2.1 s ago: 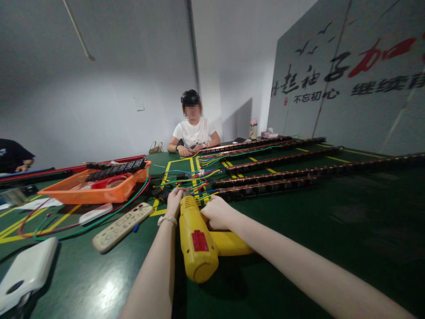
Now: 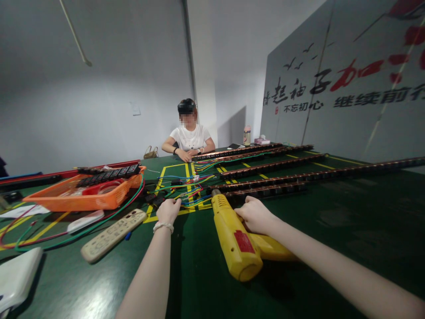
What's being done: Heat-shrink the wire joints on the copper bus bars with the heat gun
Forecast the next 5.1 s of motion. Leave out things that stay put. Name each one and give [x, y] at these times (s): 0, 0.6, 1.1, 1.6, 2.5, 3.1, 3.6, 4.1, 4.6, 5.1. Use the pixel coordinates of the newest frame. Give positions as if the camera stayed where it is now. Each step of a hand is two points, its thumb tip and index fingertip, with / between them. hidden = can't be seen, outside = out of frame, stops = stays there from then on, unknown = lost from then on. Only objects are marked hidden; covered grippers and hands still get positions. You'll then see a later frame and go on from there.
yellow heat gun: [239, 237] [228, 244] [195, 245] [199, 248] [238, 239] [237, 238] [227, 248] [202, 244] [198, 246] [219, 241]
left hand: [180, 200]/[179, 208] [180, 195]/[177, 205] [180, 196]/[177, 204] [179, 194]/[177, 204] [184, 196]/[178, 207] [184, 196]/[183, 206] [187, 198]/[184, 206] [184, 198]/[186, 203] [183, 198]/[185, 197] [183, 197]/[183, 196]
right hand: [245, 220]/[241, 219] [235, 226]/[232, 225] [205, 228]/[205, 225] [208, 230]/[207, 227] [244, 221]/[240, 221] [244, 221]/[240, 221] [234, 229]/[230, 228] [211, 229]/[210, 226] [209, 225]/[194, 202] [230, 220]/[211, 198]

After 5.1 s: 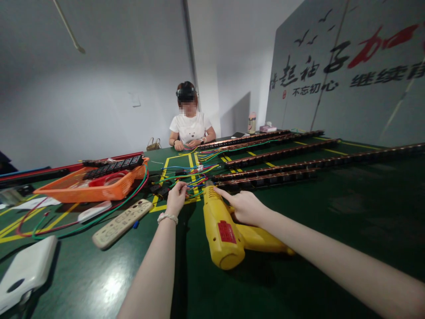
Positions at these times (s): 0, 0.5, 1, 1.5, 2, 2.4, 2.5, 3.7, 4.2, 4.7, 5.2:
yellow heat gun: [225, 229] [228, 228] [200, 234] [197, 234] [232, 233] [249, 276] [248, 277] [243, 267] [241, 263] [243, 266] [244, 276]
long black and copper bus bar: [323, 163] [323, 163] [323, 163] [323, 163] [323, 163] [323, 163] [323, 163] [331, 164] [331, 160] [342, 170] [357, 180]
left hand: [187, 187]/[188, 186] [186, 185]/[187, 184] [183, 186]/[187, 189] [181, 183]/[185, 189] [185, 182]/[188, 193] [205, 191]/[201, 196] [212, 196]/[207, 193] [221, 180]/[218, 177] [224, 169]/[219, 165] [235, 197]/[229, 189] [246, 218]/[249, 209]
right hand: [236, 209]/[216, 187] [237, 209]/[218, 185] [209, 215]/[193, 191] [208, 215]/[192, 192] [242, 213]/[221, 189] [249, 244]/[220, 216] [249, 247]/[220, 218] [250, 250]/[224, 217] [251, 250]/[226, 218] [250, 250]/[225, 218] [249, 243]/[230, 226]

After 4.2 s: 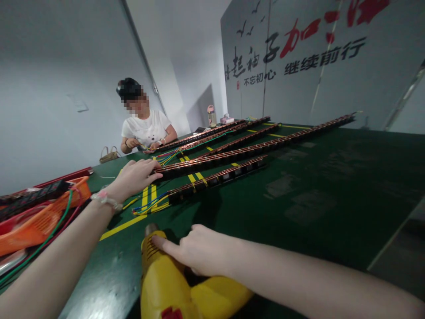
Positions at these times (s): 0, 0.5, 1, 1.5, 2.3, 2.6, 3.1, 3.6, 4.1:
yellow heat gun: [169, 288] [173, 290] [172, 302] [171, 291] [181, 295] [178, 291] [175, 286] [178, 286] [147, 296]
long black and copper bus bar: [259, 148] [265, 157] [275, 164] [273, 154] [253, 159] stops
black connector with colored wires: [97, 217] [97, 217] [97, 217] [97, 217] [97, 217] [91, 219] [97, 217] [85, 243] [73, 269]
left hand: [163, 176]/[161, 172] [174, 207]/[171, 198] [182, 230]/[188, 217] [177, 201]/[180, 191] [142, 198]/[145, 193] [102, 220]/[98, 211] [113, 220]/[105, 210] [102, 244]/[98, 228] [88, 274]/[93, 238]
right hand: [186, 265]/[155, 239] [186, 264]/[155, 238] [185, 258]/[164, 245] [185, 268]/[155, 240] [193, 258]/[152, 235] [185, 258]/[146, 234] [181, 258]/[145, 231] [182, 254]/[145, 231] [155, 262]/[116, 241]

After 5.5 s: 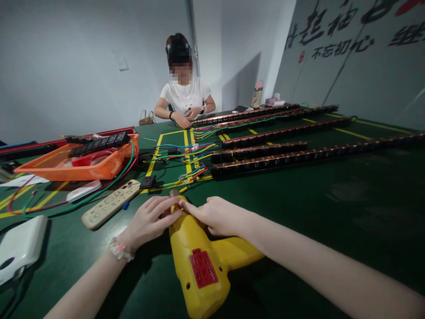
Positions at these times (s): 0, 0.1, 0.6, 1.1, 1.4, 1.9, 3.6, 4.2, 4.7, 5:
yellow heat gun: [201, 255] [203, 254] [204, 252] [205, 251] [207, 250] [206, 239] hidden [206, 237] [225, 231] [221, 231]
black connector with colored wires: [166, 211] [166, 204] [142, 196] [145, 198] [147, 200] [148, 196] [156, 197] stops
left hand: [169, 213]/[186, 210] [168, 210]/[183, 202] [145, 188]/[147, 186] [159, 194]/[159, 187] [164, 199]/[161, 191] [158, 198]/[157, 181] [167, 200]/[167, 185] stops
right hand: [204, 224]/[181, 202] [205, 224]/[181, 202] [209, 224]/[179, 200] [208, 219]/[200, 197] [185, 205]/[192, 205] [176, 208]/[178, 193] unknown

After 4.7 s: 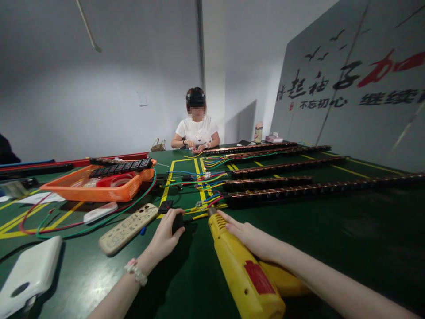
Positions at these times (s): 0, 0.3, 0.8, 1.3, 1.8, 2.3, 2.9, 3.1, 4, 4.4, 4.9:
yellow heat gun: [248, 266] [244, 266] [223, 269] [219, 269] [246, 262] [234, 267] [218, 273] [216, 274] [246, 267] [250, 264] [247, 268]
right hand: [227, 223]/[219, 214] [227, 225]/[220, 213] [209, 231]/[205, 217] [204, 233]/[202, 219] [230, 224]/[224, 214] unknown

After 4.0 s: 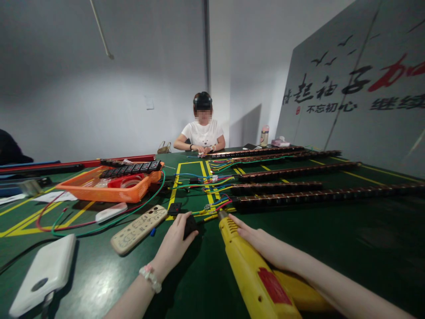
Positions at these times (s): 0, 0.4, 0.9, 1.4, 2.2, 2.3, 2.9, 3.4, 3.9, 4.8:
yellow heat gun: [259, 273] [262, 270] [260, 274] [232, 285] [241, 284] [252, 280] [266, 277] [233, 282] [229, 283] [261, 274]
right hand: [239, 227]/[232, 216] [243, 226]/[235, 216] [240, 231]/[232, 221] [215, 236]/[212, 222] [223, 236]/[219, 222] [231, 234]/[225, 222] [242, 233]/[234, 218] [214, 234]/[211, 220] [212, 234]/[211, 220] [238, 225]/[234, 215]

